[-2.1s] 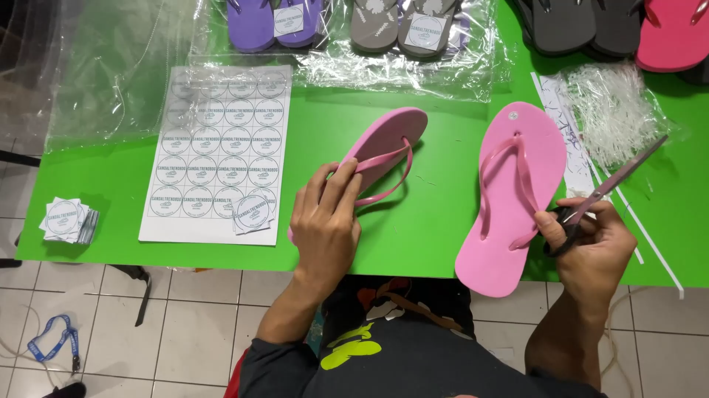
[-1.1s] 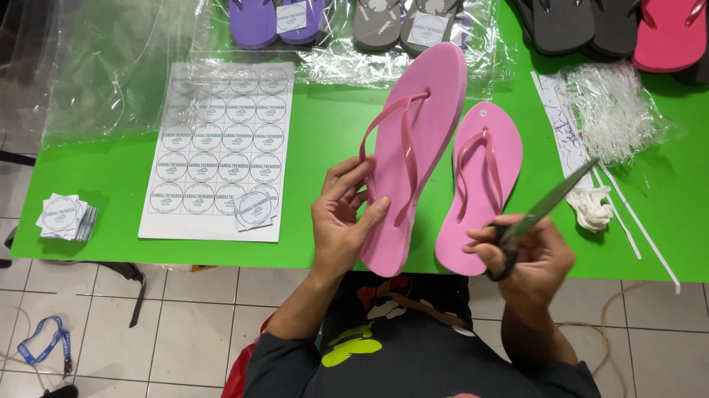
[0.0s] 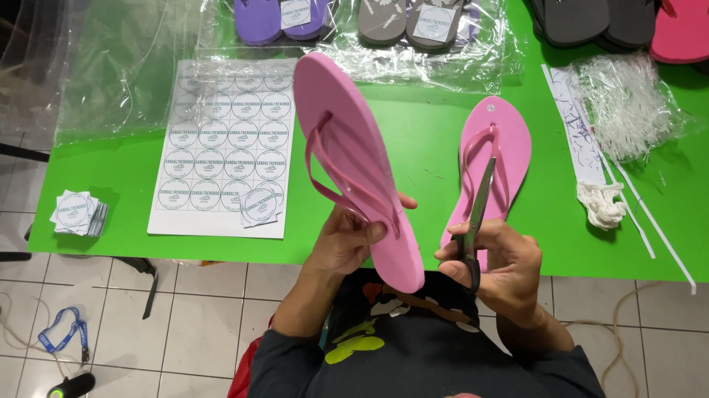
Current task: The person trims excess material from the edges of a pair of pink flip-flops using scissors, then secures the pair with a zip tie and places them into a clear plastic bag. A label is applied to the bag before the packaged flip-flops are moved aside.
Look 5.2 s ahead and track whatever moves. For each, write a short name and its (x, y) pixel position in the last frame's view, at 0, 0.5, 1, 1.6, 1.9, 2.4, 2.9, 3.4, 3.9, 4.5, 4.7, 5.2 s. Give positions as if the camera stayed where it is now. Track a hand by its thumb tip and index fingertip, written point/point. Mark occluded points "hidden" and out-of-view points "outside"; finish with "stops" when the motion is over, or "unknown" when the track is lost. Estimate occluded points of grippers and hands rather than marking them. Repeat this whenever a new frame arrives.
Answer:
pink flip-flop: (354, 171) (333, 178) (341, 156) (315, 144) (319, 143) (302, 161) (308, 165) (311, 160) (318, 160) (327, 159) (329, 157) (342, 168)
black-handled scissors: (473, 229) (448, 259) (460, 260) (472, 266) (478, 270) (462, 271) (464, 271) (461, 267) (458, 264) (457, 263) (457, 263) (464, 268)
left hand: (387, 227)/(393, 199) (378, 221)/(376, 201) (370, 209)/(380, 185) (371, 210)/(379, 182) (391, 228)/(372, 185) (390, 228)/(384, 210) (394, 232)/(390, 221) (392, 233)/(385, 219) (394, 236)/(390, 221) (400, 235)/(394, 230) (400, 236)/(395, 229) (382, 232)/(380, 202)
right hand: (435, 263)/(448, 232) (423, 297)/(431, 253) (428, 295)/(445, 252) (455, 301)/(476, 261) (458, 319)/(485, 266) (447, 305)/(469, 264) (449, 307)/(479, 275) (448, 313)/(477, 275) (444, 302)/(481, 280) (439, 300)/(461, 266) (440, 295)/(463, 263) (450, 316)/(467, 265)

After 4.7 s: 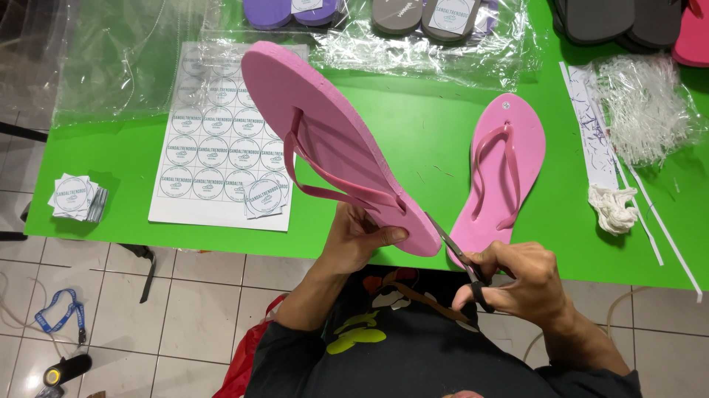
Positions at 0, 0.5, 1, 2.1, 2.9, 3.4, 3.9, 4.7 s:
pink flip-flop: (339, 149) (352, 162) (344, 186) (340, 204) (351, 195) (358, 195) (356, 175) (359, 200)
left hand: (409, 233)/(404, 226) (391, 228)/(389, 198) (391, 235)/(389, 216) (376, 217)/(379, 208) (401, 237)/(394, 218) (405, 239)/(398, 220) (395, 222)/(396, 206) (388, 229)/(379, 198)
right hand: (447, 295)/(472, 263) (457, 316)/(475, 265) (460, 328)/(479, 272) (459, 315)/(498, 278) (456, 308)/(485, 270) (456, 314)/(486, 271) (459, 310)/(479, 258) (454, 315)/(497, 279)

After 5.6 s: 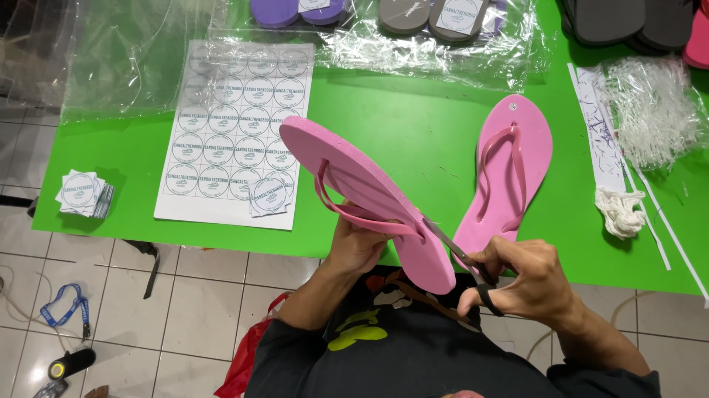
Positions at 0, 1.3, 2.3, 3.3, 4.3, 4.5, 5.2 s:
pink flip-flop: (370, 199) (368, 204) (384, 223) (387, 221) (385, 204) (387, 208) (397, 232)
black-handled scissors: (471, 264) (475, 270) (477, 269) (477, 267) (496, 244) (494, 246) (489, 260)
left hand: (401, 229)/(393, 197) (376, 223)/(370, 189) (398, 237)/(394, 225) (400, 233)/(396, 223) (393, 221)/(385, 187) (387, 221)/(373, 176) (381, 221)/(372, 193)
right hand: (449, 304)/(474, 266) (466, 326)/(480, 269) (466, 322)/(480, 267) (466, 289)/(482, 266) (482, 287)/(467, 248) (474, 262)/(484, 258) (474, 288)/(476, 257)

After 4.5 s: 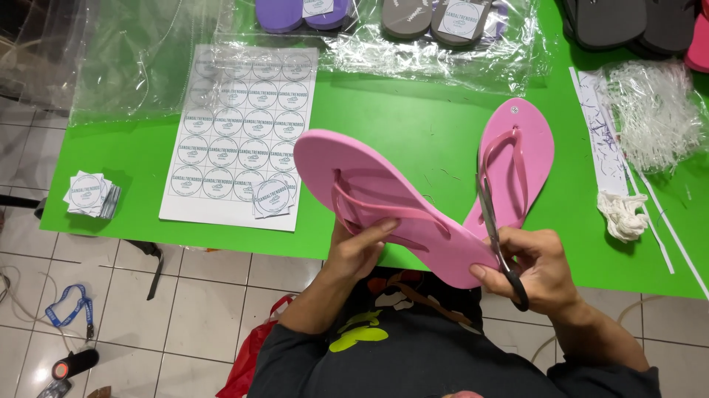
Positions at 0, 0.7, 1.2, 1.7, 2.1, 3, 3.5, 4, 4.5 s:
pink flip-flop: (390, 209) (400, 233) (400, 232) (404, 238) (404, 237) (408, 238) (415, 240) stops
black-handled scissors: (496, 248) (492, 261) (480, 269) (479, 267) (482, 272) (481, 267) (478, 265) (473, 260) (477, 259)
left hand: (390, 221)/(377, 177) (384, 221)/(375, 194) (382, 220)/(371, 199) (389, 224)/(380, 204) (388, 225)/(380, 206) (394, 226)/(385, 202) (400, 228)/(394, 203) (400, 230)/(394, 204) (397, 231)/(389, 196)
right hand: (476, 264)/(487, 260) (476, 290)/(478, 258) (479, 283)/(493, 276) (472, 277)/(502, 278) (481, 281)/(503, 281) (474, 282)/(502, 277) (459, 282)/(492, 270) (460, 277)/(493, 272) (462, 280)/(480, 255)

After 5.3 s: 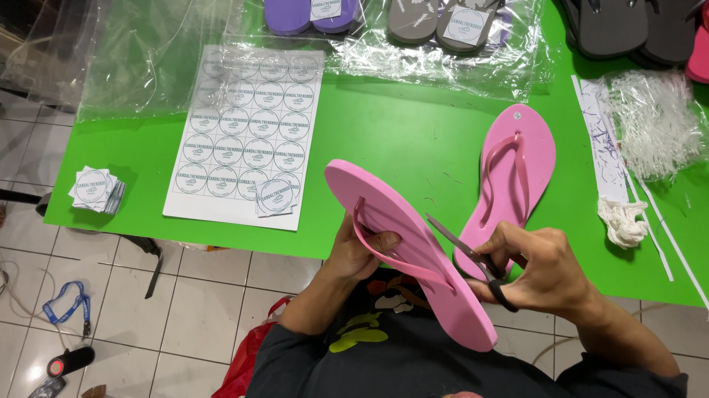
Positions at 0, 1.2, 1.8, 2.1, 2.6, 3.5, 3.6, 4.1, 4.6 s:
pink flip-flop: (410, 248) (413, 243) (412, 264) stops
black-handled scissors: (477, 261) (469, 262) (458, 290) (471, 267) (464, 270) (468, 267) stops
left hand: (397, 239)/(397, 213) (403, 241)/(396, 204) (396, 238)/(386, 203) (390, 240)/(375, 216) (398, 242)/(384, 199) (405, 248)/(395, 225) stops
right hand: (462, 289)/(483, 257) (451, 282)/(456, 254) (448, 316)/(456, 281) (450, 283)/(473, 261) (446, 277)/(464, 261) (457, 277)/(480, 262) (454, 280)/(480, 261) (452, 282)/(479, 261) (455, 290)/(481, 261)

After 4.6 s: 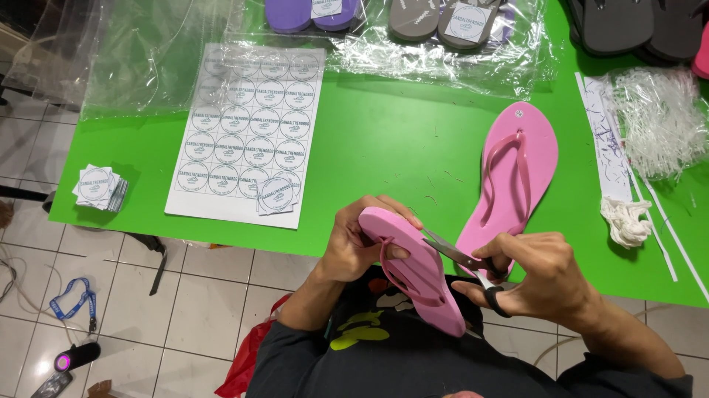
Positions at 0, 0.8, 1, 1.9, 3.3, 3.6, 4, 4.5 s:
pink flip-flop: (412, 268) (410, 267) (407, 267) (401, 269) (394, 269) (387, 269) (387, 268) (388, 261)
black-handled scissors: (473, 266) (476, 261) (472, 264) (472, 269) (478, 266) (480, 270) (478, 272) (490, 268)
left hand: (407, 251)/(400, 226) (408, 254)/(402, 227) (406, 256)/(402, 232) (403, 254)/(407, 234) (388, 257)/(410, 236) (368, 264)/(406, 239) (366, 263)/(406, 239) (373, 268)/(405, 243)
right hand: (456, 289)/(482, 260) (455, 286)/(483, 255) (453, 292)/(481, 259) (454, 306)/(478, 264) (462, 306)/(485, 264) (473, 324)/(488, 270) (469, 320)/(489, 276) (481, 319)/(498, 265)

